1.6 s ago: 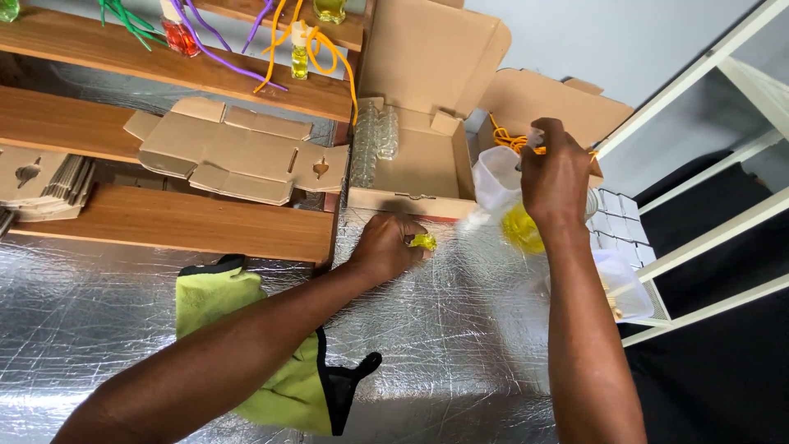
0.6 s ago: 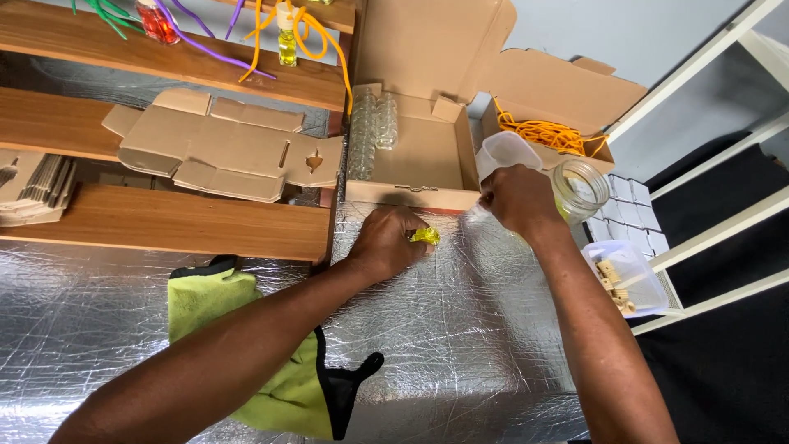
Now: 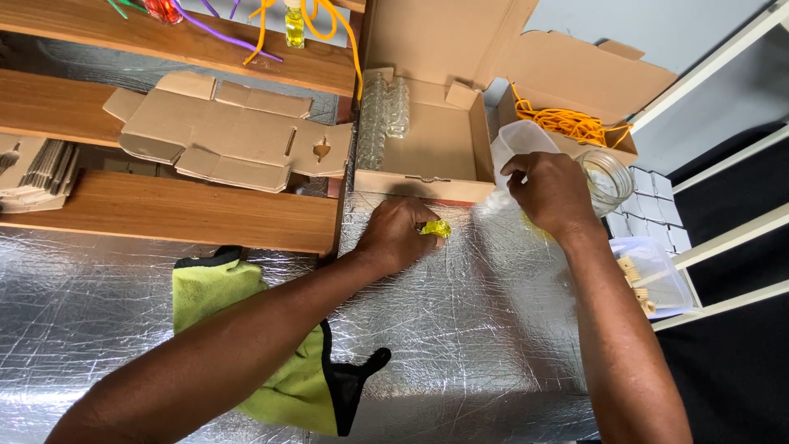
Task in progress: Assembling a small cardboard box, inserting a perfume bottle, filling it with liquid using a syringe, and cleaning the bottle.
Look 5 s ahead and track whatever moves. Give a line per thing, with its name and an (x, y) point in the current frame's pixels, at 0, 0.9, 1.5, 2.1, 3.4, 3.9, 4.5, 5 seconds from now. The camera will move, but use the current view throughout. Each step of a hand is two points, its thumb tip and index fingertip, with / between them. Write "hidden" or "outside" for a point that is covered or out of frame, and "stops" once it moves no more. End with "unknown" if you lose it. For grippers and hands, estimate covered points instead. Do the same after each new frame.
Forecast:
small glass perfume bottle with yellow liquid: (434, 228) (436, 229) (436, 229) (442, 232) (436, 229) (466, 230) (506, 231) hidden
green cloth with black trim: (271, 354) (271, 354) (271, 354) (271, 354) (377, 329) (433, 275) (509, 239) (475, 232)
left hand: (439, 245)/(442, 231) (439, 245)/(444, 233) (442, 246)/(446, 229) (444, 243)/(444, 237) (443, 247)/(442, 219) (437, 251)/(446, 198) (462, 287)/(473, 275) (479, 257)/(476, 221)
right hand: (517, 179)/(504, 173) (458, 213)/(458, 204) (450, 217)/(450, 217) (451, 219)/(454, 221) (477, 322)/(470, 334) (437, 218)/(455, 191) (540, 201)/(522, 208) (495, 220)/(483, 227)

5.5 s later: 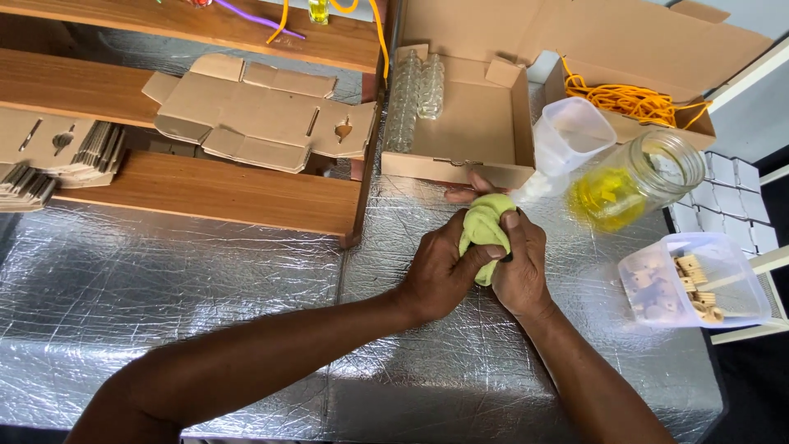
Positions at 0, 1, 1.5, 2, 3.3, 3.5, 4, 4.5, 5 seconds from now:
small glass perfume bottle with yellow liquid: hidden hidden hidden hidden (484, 212) (483, 208) (476, 212) (482, 220) (476, 230)
green cloth with black trim: (486, 232) (474, 226) (479, 219) (496, 215) (478, 195) (477, 189) (477, 198) (477, 197) (339, 284)
left hand: (500, 241)/(493, 227) (478, 207)/(474, 248) (475, 206)/(475, 239) (511, 230)/(504, 218) (481, 236)/(468, 196) (483, 225)/(468, 188) (490, 236)/(470, 199) (482, 241)/(472, 203) (314, 322)/(316, 277)
right hand: (503, 195)/(464, 209) (483, 228)/(496, 184) (485, 232)/(494, 171) (527, 203)/(499, 173) (505, 203)/(497, 198) (502, 206)/(499, 195) (508, 210)/(511, 200) (496, 208)/(502, 208) (486, 221)/(487, 214)

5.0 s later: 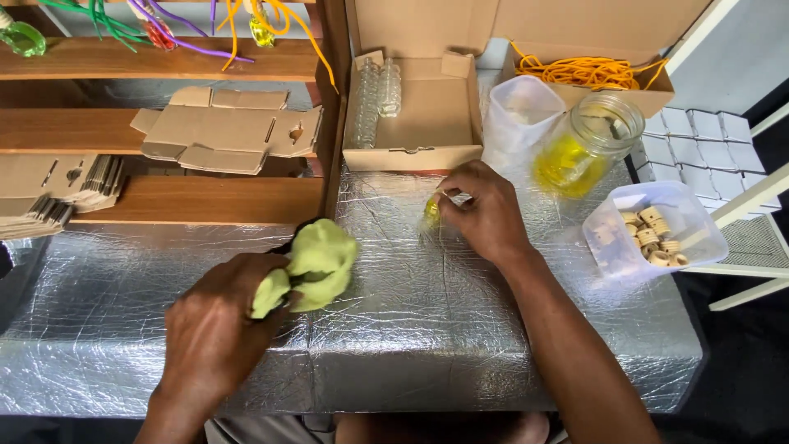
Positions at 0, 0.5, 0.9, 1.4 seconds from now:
green cloth with black trim: (308, 268) (253, 275) stops
left hand: (286, 301)/(282, 261) (410, 292)/(405, 233) (434, 214)/(443, 202) (436, 215)/(442, 194)
right hand: (441, 199)/(440, 192) (437, 211)/(431, 191) (452, 190)/(449, 183) (681, 138)/(672, 128)

